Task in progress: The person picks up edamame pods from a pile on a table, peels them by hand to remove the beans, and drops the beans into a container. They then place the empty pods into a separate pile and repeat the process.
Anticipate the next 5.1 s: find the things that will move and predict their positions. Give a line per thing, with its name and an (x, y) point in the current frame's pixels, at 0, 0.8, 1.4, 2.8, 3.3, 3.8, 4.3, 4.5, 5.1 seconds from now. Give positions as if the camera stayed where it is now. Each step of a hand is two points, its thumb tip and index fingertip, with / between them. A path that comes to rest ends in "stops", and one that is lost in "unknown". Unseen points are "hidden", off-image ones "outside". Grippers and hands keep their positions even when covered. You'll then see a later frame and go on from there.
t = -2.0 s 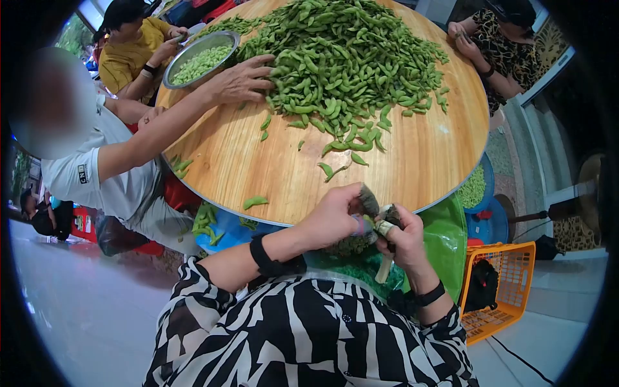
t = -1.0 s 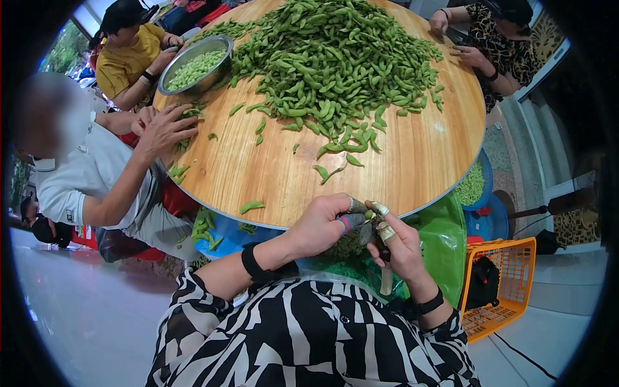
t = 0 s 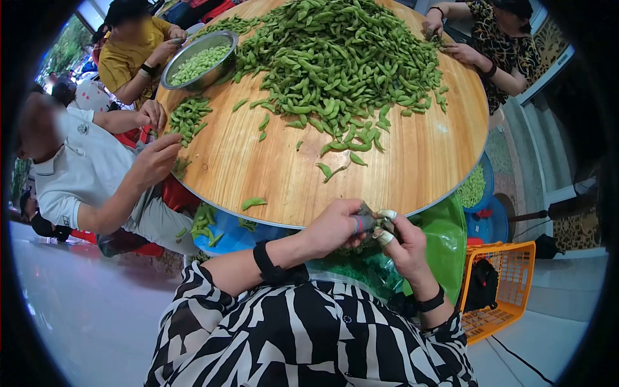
small knife with pale handle: (385, 242) (391, 241) (383, 240) (381, 246) (425, 255) (563, 182) (359, 230) (358, 248) (375, 246)
bunch of edamame pods: (333, 108) (333, 108) (333, 108) (314, 144) (303, 149) stops
green edamame pod: hidden hidden hidden hidden hidden hidden (333, 185) (342, 198) (362, 196)
left hand: (370, 221)/(374, 224) (257, 211)/(259, 198) (374, 154)/(382, 128) (312, 128)/(311, 107) (308, 195)/(309, 187) (312, 195)/(312, 187) (335, 196)/(330, 174) (337, 203)/(332, 182) (354, 202)/(350, 176)
right hand: (380, 235)/(377, 216) (379, 244)/(380, 235) (375, 246)/(368, 228) (384, 238)/(371, 226) (428, 222)/(408, 197) (582, 167)/(569, 124) (358, 192)/(343, 175) (359, 208)/(345, 188) (370, 211)/(359, 188)

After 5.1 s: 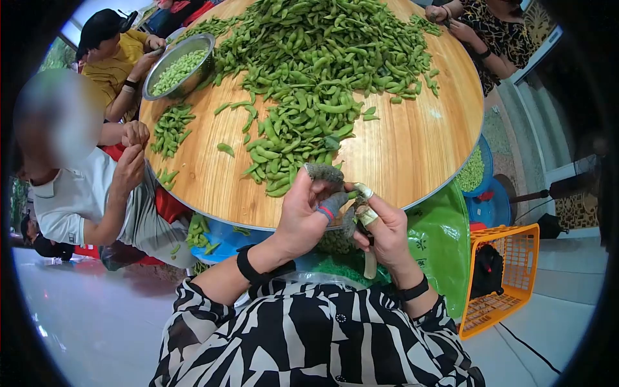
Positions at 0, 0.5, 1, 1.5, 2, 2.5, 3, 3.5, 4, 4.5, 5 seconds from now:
small knife with pale handle: (369, 247) (387, 248) (389, 261) (391, 258) (381, 241) (377, 228) (367, 236) (366, 242) (371, 246) (371, 248) (373, 253)
green edamame pod: (352, 194) (360, 199) (361, 206) (362, 213) (362, 216) (357, 221) hidden hidden hidden hidden hidden
green edamame pod: hidden hidden hidden hidden hidden hidden hidden hidden (233, 147) (342, 180) (351, 189)
left hand: (344, 202)/(337, 174) (345, 190)/(349, 176) (346, 214)/(353, 196) (351, 218)/(360, 213) (352, 218)/(350, 222) (349, 224)/(350, 225) (238, 223)/(236, 218) (246, 174)/(242, 166) (241, 150)/(239, 144) (324, 185)/(330, 179) (340, 194)/(344, 183)
right hand: (362, 210)/(348, 186) (377, 207)/(354, 189) (379, 212)/(355, 197) (380, 224)/(361, 207) (362, 230)/(360, 216) (362, 230)/(366, 217) (357, 245)/(359, 233) (359, 236)/(354, 228) (362, 212)/(342, 201) (365, 198)/(346, 181) (371, 204)/(346, 186)

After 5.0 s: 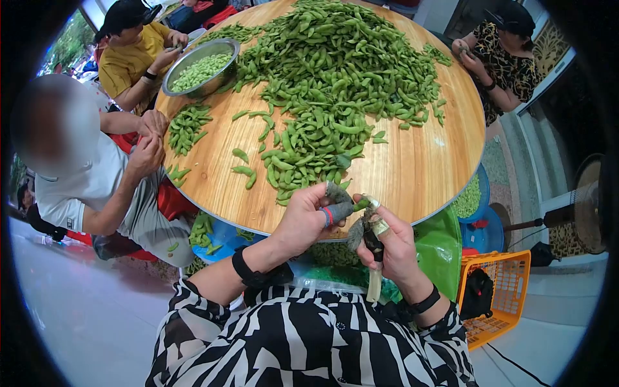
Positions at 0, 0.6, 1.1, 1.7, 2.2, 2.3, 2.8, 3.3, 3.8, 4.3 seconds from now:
small knife with pale handle: (375, 263) (382, 267) (376, 270) (377, 225) (374, 229) (378, 229) (369, 240) (357, 249) (366, 253) (374, 265)
green edamame pod: (360, 204) (360, 222) (353, 211) (357, 220) (355, 243) (353, 227) (355, 230) hidden hidden hidden
green edamame pod: (241, 154) (241, 154) (241, 154) (241, 154) (241, 154) (241, 154) (241, 154) (241, 154) (280, 173) (363, 204)
left hand: (350, 208)/(353, 199) (343, 215)/(359, 216) (346, 225)/(349, 208) (337, 222)/(346, 224) (334, 245)/(347, 244) (332, 242)/(348, 233) (340, 238)/(347, 222) (229, 230)/(232, 224) (274, 187)/(277, 181) (346, 209)/(349, 210)
right hand: (378, 219)/(356, 201) (376, 224)/(352, 220) (369, 218)/(347, 206) (361, 222)/(367, 207) (367, 235)/(373, 222) (371, 232)/(377, 225) (350, 248)/(356, 242) (356, 259)/(355, 247) (363, 236)/(348, 230) (375, 221)/(356, 201)

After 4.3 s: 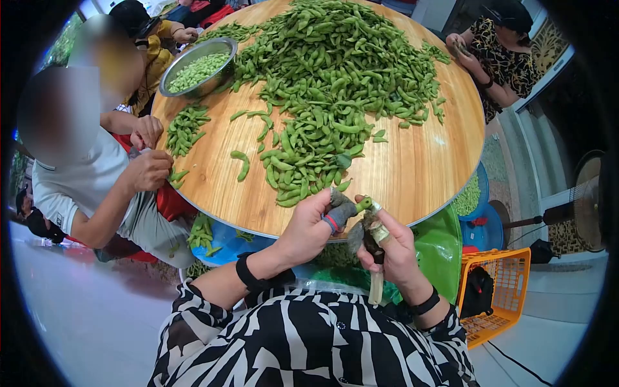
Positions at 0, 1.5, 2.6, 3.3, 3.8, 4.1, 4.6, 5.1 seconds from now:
small knife with pale handle: (376, 266) (375, 265) (360, 257) (374, 258) (374, 261) (375, 262) (377, 267) (375, 271)
green edamame pod: (244, 171) (244, 171) (244, 171) (271, 165) (356, 206) (355, 209) (353, 215) (349, 216)
left hand: (347, 210)/(350, 211) (344, 212)/(346, 211) (219, 274)/(219, 266) (279, 179)/(280, 172) (351, 212)/(348, 188) (349, 211)/(346, 185) (349, 216)/(348, 198) (349, 223)/(353, 212)
right hand: (377, 222)/(357, 201) (373, 221)/(354, 209) (362, 264)/(358, 252) (368, 232)/(352, 221) (372, 223)/(355, 200) (370, 228)/(352, 205) stops

